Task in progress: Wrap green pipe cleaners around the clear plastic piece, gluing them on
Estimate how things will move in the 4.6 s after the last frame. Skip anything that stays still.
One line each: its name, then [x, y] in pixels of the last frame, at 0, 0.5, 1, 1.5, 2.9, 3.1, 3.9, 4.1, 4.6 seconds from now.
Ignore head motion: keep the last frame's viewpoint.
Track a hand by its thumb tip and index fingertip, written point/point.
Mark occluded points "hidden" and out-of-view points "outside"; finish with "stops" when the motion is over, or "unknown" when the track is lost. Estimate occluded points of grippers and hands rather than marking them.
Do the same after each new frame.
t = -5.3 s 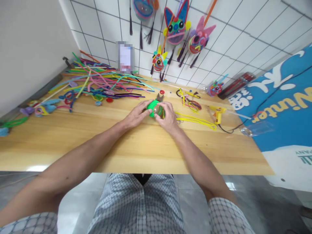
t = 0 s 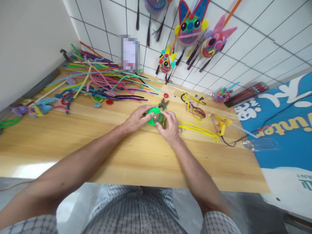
yellow hot glue gun: [223, 123] [223, 123] [223, 123] [223, 123] [223, 125] [223, 122] [181, 113] [179, 113] [177, 114]
left hand: [154, 115]/[156, 109] [154, 114]/[156, 109] [154, 114]/[156, 109] [153, 116]/[155, 108] [155, 117]/[156, 107] [155, 117]/[156, 107] [156, 118]/[160, 106] [156, 118]/[161, 106] [157, 118]/[163, 105]
right hand: [157, 122]/[159, 111] [157, 121]/[158, 111] [156, 122]/[158, 111] [156, 122]/[158, 111] [217, 128]/[220, 126] [218, 125]/[222, 125] [174, 117]/[181, 117] [174, 118]/[179, 118] [174, 120]/[177, 120]

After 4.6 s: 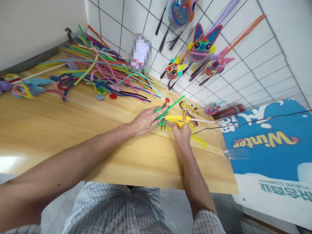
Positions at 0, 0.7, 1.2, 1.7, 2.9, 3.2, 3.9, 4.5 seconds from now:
yellow hot glue gun: [179, 120] [180, 120] [180, 120] [180, 120] [220, 126] [212, 130] stops
right hand: [174, 124]/[177, 125] [175, 124]/[178, 127] [176, 124]/[178, 127] [176, 124]/[179, 127] [215, 128]/[217, 128] [208, 133]/[211, 133] [165, 109]/[160, 104] [165, 114]/[162, 109]

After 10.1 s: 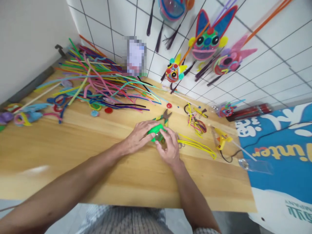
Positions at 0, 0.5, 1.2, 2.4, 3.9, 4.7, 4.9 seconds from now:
left hand: [155, 135]/[160, 125] [154, 133]/[159, 123] [154, 132]/[159, 122] [155, 131]/[160, 123] [144, 107]/[134, 122] [121, 101]/[141, 109] [117, 100]/[137, 112]

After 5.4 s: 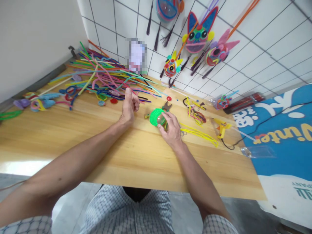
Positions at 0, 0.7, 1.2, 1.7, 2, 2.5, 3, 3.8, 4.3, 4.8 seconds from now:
left hand: [125, 84]/[136, 103] [129, 85]/[141, 104] [132, 85]/[143, 103] [149, 99]/[149, 103] [156, 113]/[158, 106] [157, 116]/[159, 112] [158, 117]/[159, 110] [160, 117]/[161, 108] stops

